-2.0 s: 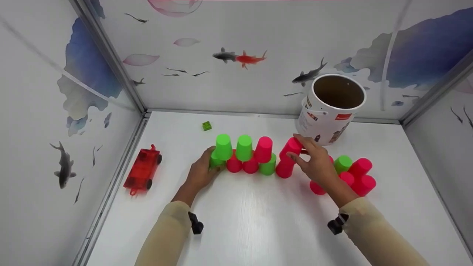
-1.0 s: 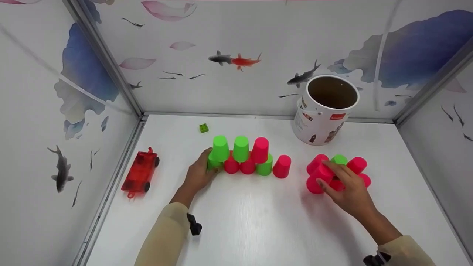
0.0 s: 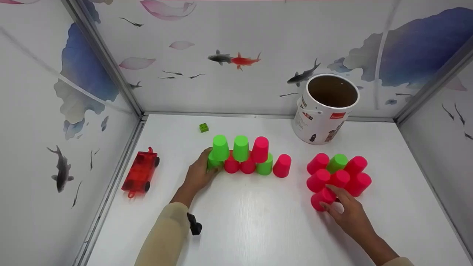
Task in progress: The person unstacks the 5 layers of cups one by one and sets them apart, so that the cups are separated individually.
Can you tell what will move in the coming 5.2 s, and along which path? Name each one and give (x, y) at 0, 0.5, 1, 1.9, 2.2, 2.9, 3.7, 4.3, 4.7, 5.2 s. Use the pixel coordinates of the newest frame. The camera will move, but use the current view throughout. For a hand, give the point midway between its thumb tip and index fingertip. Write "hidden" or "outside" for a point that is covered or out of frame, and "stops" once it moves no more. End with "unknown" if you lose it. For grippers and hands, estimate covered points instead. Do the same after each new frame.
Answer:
pink plastic cup: (260, 149) (260, 149) (260, 149) (260, 149) (259, 148) (272, 146) (311, 158) (346, 180) (349, 193) (342, 202)
right hand: (325, 198) (325, 196) (313, 171) (263, 148) (261, 146) (273, 144) (312, 156) (348, 176) (348, 190) (343, 203)

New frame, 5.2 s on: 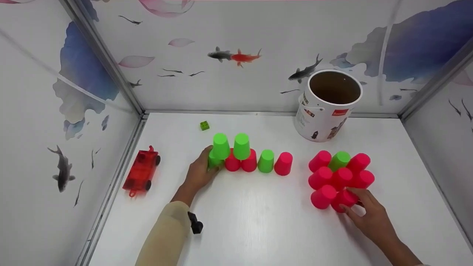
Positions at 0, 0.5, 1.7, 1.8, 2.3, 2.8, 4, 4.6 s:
green plastic cup: (242, 146) (242, 146) (242, 146) (242, 146) (242, 146) (242, 146) (248, 143) (290, 144)
right hand: (346, 201) (346, 201) (344, 201) (344, 200) (337, 179) (281, 154) (252, 142) (293, 142)

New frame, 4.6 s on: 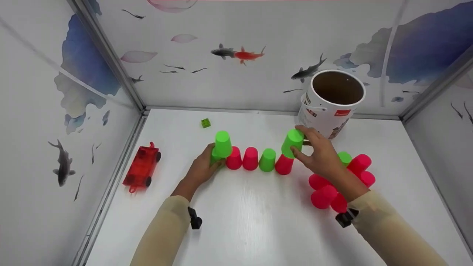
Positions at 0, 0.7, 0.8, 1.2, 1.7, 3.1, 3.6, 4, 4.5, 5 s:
green plastic cup: (292, 143) (353, 172) (359, 177) (376, 190) (367, 203) stops
green plastic cup: (223, 143) (223, 143) (223, 143) (223, 143) (223, 143) (223, 143) (223, 143) (223, 143) (227, 143) (252, 140)
right hand: (296, 142) (356, 169) (362, 173) (378, 185) (370, 199) (281, 150) (239, 142) (226, 139) (230, 140) (253, 138)

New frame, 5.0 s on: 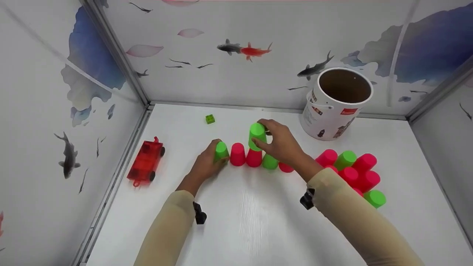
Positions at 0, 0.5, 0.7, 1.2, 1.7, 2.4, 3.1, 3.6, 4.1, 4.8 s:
green plastic cup: (256, 137) (286, 145) (298, 151) (322, 168) (337, 191) (333, 211) (331, 216) (330, 216) (327, 219) (327, 219)
right hand: (258, 135) (287, 142) (300, 149) (326, 165) (340, 187) (337, 209) (333, 216) (336, 213) (325, 190) (292, 157)

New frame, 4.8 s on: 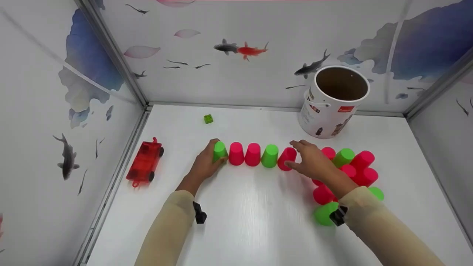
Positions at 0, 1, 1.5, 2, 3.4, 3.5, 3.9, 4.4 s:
pink plastic cup: (287, 159) (300, 156) (300, 156) (304, 153) stops
green plastic cup: (270, 156) (270, 156) (270, 156) (270, 156) (298, 174) stops
right hand: (290, 155) (306, 153) (305, 152) (282, 145) (302, 172) stops

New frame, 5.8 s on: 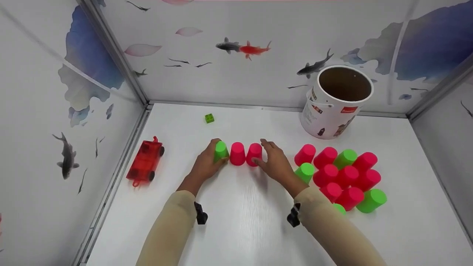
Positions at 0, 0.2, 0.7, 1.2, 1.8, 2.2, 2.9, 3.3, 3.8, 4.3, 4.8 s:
pink plastic cup: (253, 154) (254, 154) (259, 158) (280, 179) (305, 197) (305, 197) (305, 197) (305, 197) (305, 197) (305, 197) hidden
pink plastic cup: (237, 154) (237, 154) (237, 154) (237, 154) (237, 154) (237, 154) (237, 154) (237, 154) (237, 154) (236, 153) (258, 152)
right hand: (260, 152) (257, 152) (263, 156) (283, 178) (308, 197) (309, 198) (301, 188) (273, 162) (248, 149) (235, 152) (260, 148)

